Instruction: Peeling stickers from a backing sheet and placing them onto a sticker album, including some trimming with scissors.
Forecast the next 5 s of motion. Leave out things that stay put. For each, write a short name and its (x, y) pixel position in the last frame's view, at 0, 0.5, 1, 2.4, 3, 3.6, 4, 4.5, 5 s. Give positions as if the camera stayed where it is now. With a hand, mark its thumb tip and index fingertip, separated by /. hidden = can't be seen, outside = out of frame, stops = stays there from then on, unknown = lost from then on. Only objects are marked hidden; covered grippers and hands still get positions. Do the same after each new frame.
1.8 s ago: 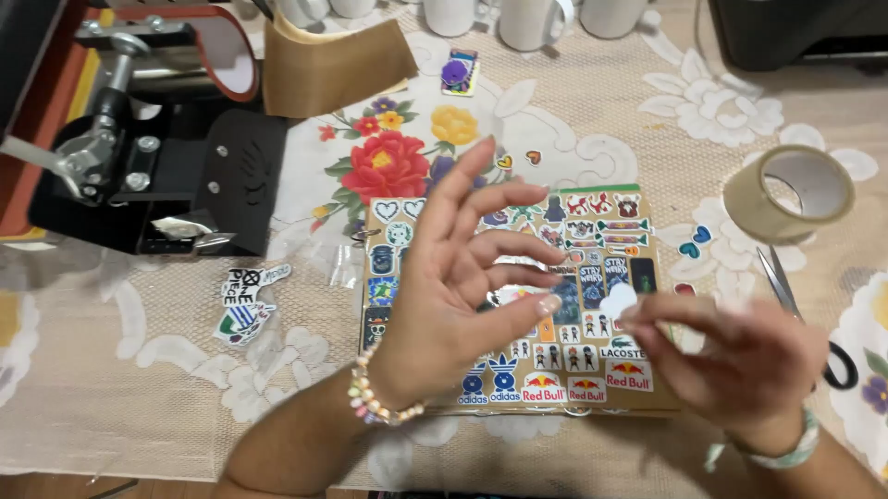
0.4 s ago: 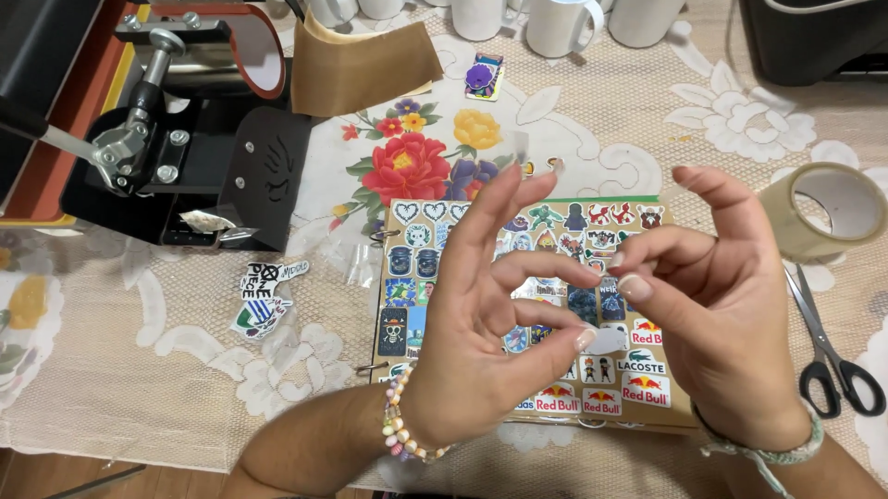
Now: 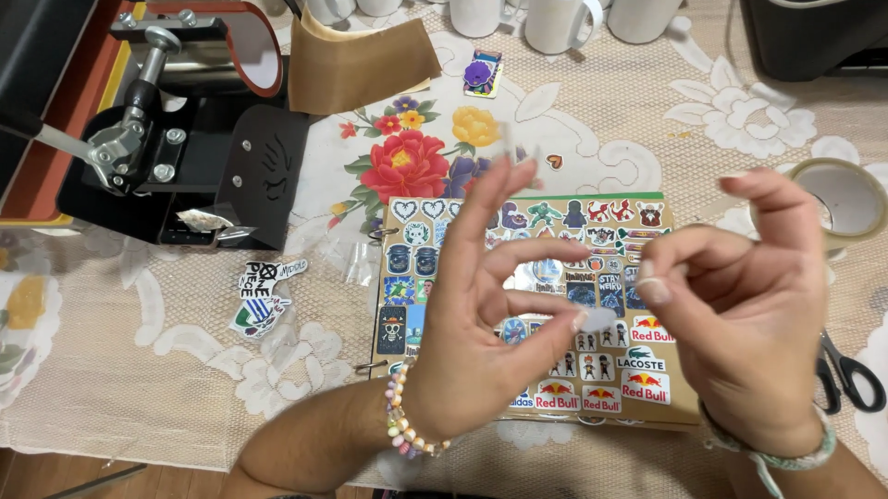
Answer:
purple heart sticker: (597, 320) (589, 297) (589, 300) (585, 287) (568, 218) (555, 164) stops
left hand: (579, 316)/(505, 170) (552, 303)/(455, 156) (552, 310)/(457, 161) (550, 287)/(442, 137) (510, 268)/(433, 125) (529, 273)/(471, 130) (536, 271)/(476, 133) (529, 249)/(440, 124) (692, 327)/(761, 295)
right hand: (644, 281)/(729, 199) (605, 320)/(676, 227) (597, 317)/(679, 230) (602, 289)/(661, 210) (567, 148)/(579, 104) (596, 200)/(611, 132) (601, 224)/(637, 133) (665, 218)/(785, 139) outside

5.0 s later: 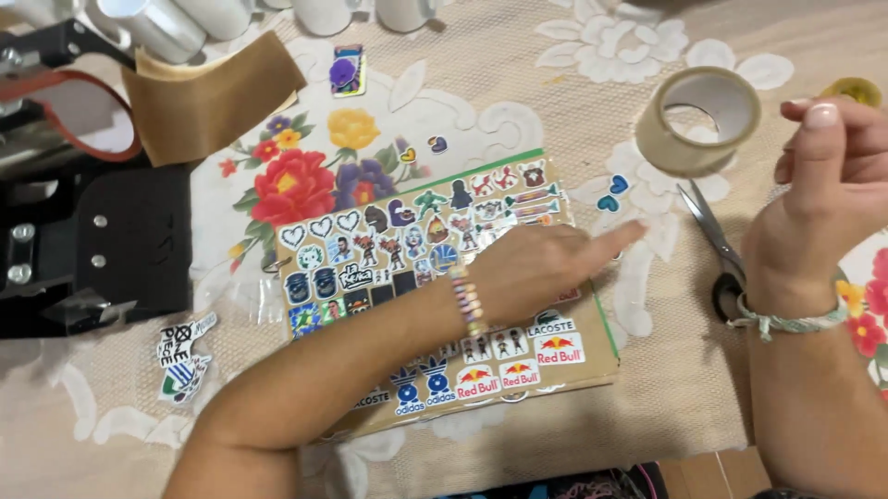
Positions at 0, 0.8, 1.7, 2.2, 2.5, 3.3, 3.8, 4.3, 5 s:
red heart sticker: hidden hidden (396, 293) (398, 295) (390, 294) (383, 293) (378, 204) (385, 183) (393, 157)
left hand: (590, 274)/(639, 226) (633, 216)/(661, 148) (360, 314)/(308, 183) (362, 316)/(286, 185) (359, 317)/(275, 188) (356, 310)/(279, 172) (372, 205)/(283, 121) (417, 157)/(451, 100) (405, 269)/(419, 244)
right hand: (828, 110)/(805, 116) (825, 115)/(822, 96) (429, 296)/(483, 191) (432, 295)/(485, 196) (425, 303)/(473, 231) (440, 267)/(491, 136) (502, 205)/(560, 102) (646, 169)/(702, 111) (475, 236)/(518, 112)

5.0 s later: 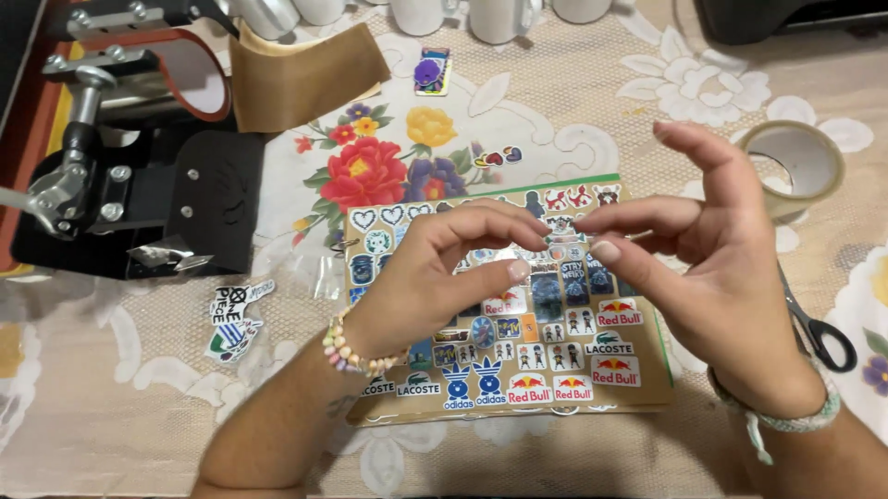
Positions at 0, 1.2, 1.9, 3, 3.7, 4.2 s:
black-handled scissors: (808, 324) (808, 324) (808, 324) (833, 342) (628, 408) (626, 400)
left hand: (524, 268)/(541, 247) (547, 297)/(557, 260) (562, 302)/(553, 299) (564, 330)/(567, 324) (569, 347)/(580, 330) (570, 346)/(579, 331)
right hand: (596, 248)/(659, 137) (632, 300)/(701, 179) (629, 288)/(635, 272) (804, 358)/outside outside/(682, 363) (604, 478)/(681, 352)

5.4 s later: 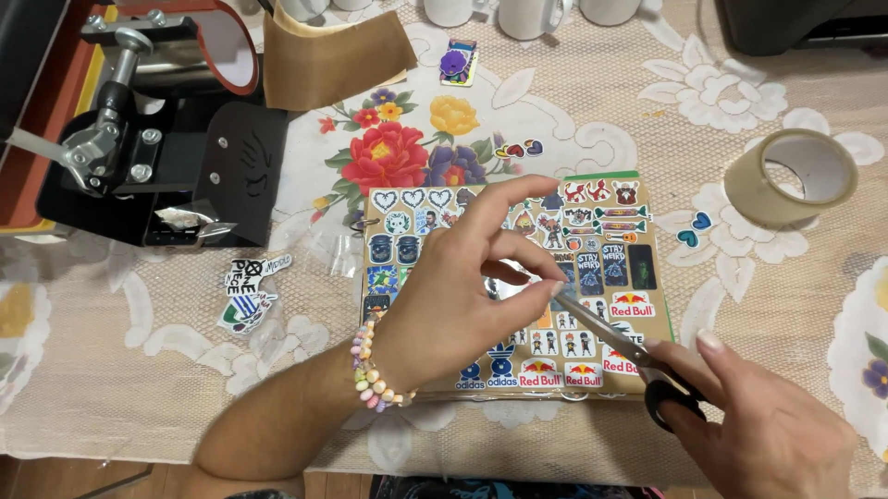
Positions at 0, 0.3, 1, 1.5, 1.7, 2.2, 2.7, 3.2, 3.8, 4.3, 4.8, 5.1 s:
black-handled scissors: (638, 356) (631, 353) (611, 372) (620, 373) (744, 316) (782, 325) (792, 273) (792, 273) (805, 339) (621, 376) (607, 364) (604, 367)
left hand: (556, 287)/(557, 190) (556, 283)/(542, 174) (566, 292)/(515, 168) (561, 292)/(516, 168) (561, 294)/(523, 171) (607, 326)/(592, 207) (633, 341)/(611, 223) (614, 335)/(587, 209) (589, 305)/(555, 182) (571, 293)/(538, 174) (563, 290)/(529, 161) (564, 278)/(521, 154)
right hand: (672, 381)/(680, 340) (660, 392)/(698, 327) (583, 448)/(645, 317) (588, 437)/(657, 313) (692, 355)/(820, 296) (779, 365)/(842, 296) (686, 369)/(804, 261) (750, 319)/(869, 259) (791, 373)/(851, 317) (593, 442)/(663, 346) (578, 439)/(644, 326) (571, 428)/(637, 326)

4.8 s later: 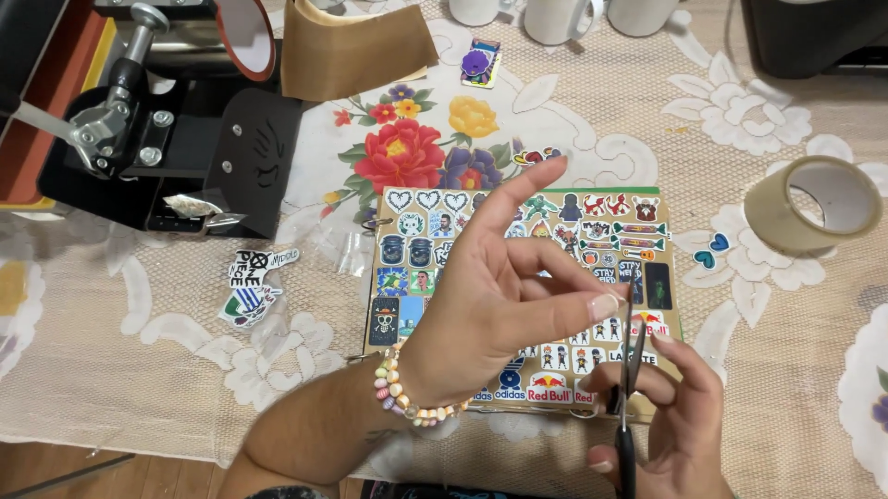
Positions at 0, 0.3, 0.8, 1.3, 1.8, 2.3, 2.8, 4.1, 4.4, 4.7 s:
black-handled scissors: (626, 385) (622, 387) (620, 384) (618, 382) (820, 365) (819, 362) (849, 361) stops
teal heart sticker: (703, 258) (703, 258) (703, 258) (703, 258) (703, 258) (703, 258) (703, 258) hidden (730, 258) (714, 319)
left hand: (602, 312)/(563, 171) (603, 300)/(556, 164) (598, 303)/(556, 170) (601, 308)/(560, 173) (612, 319)/(569, 175) (633, 348)/(599, 197) (652, 372)/(663, 334) (690, 266)/(791, 257) (726, 265)/(741, 169) (720, 321)/(682, 210)
right hand: (589, 459)/(662, 346) (581, 446)/(655, 346) (600, 439)/(660, 348) (576, 440)/(660, 345) (764, 380)/(823, 370) (811, 388)/outside (688, 383)/(808, 293) outside (882, 388)/outside (766, 359)/(881, 320)

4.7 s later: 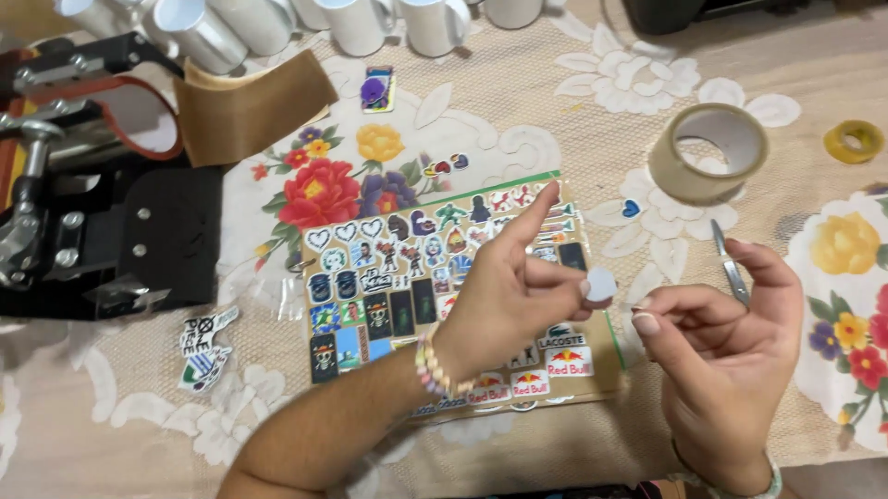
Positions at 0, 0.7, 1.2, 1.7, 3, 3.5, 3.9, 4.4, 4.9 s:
teal heart sticker: (599, 286) (553, 327) (544, 334) (543, 342) (532, 333) (534, 335) (540, 341) (541, 340) (519, 307)
left hand: (588, 290)/(548, 190) (519, 354)/(459, 222) (506, 362)/(438, 226) (497, 373)/(417, 255) (508, 352)/(446, 215) (501, 351)/(451, 214) (504, 358)/(459, 218) (502, 358)/(464, 221) (510, 327)/(444, 241)
right hand: (641, 315)/(731, 255) (571, 339)/(673, 287) (568, 337)/(672, 295) (558, 339)/(672, 309) (595, 300)/(654, 254) (556, 344)/(671, 366) (559, 339)/(686, 339) (558, 336)/(700, 324) (589, 324)/(729, 292)

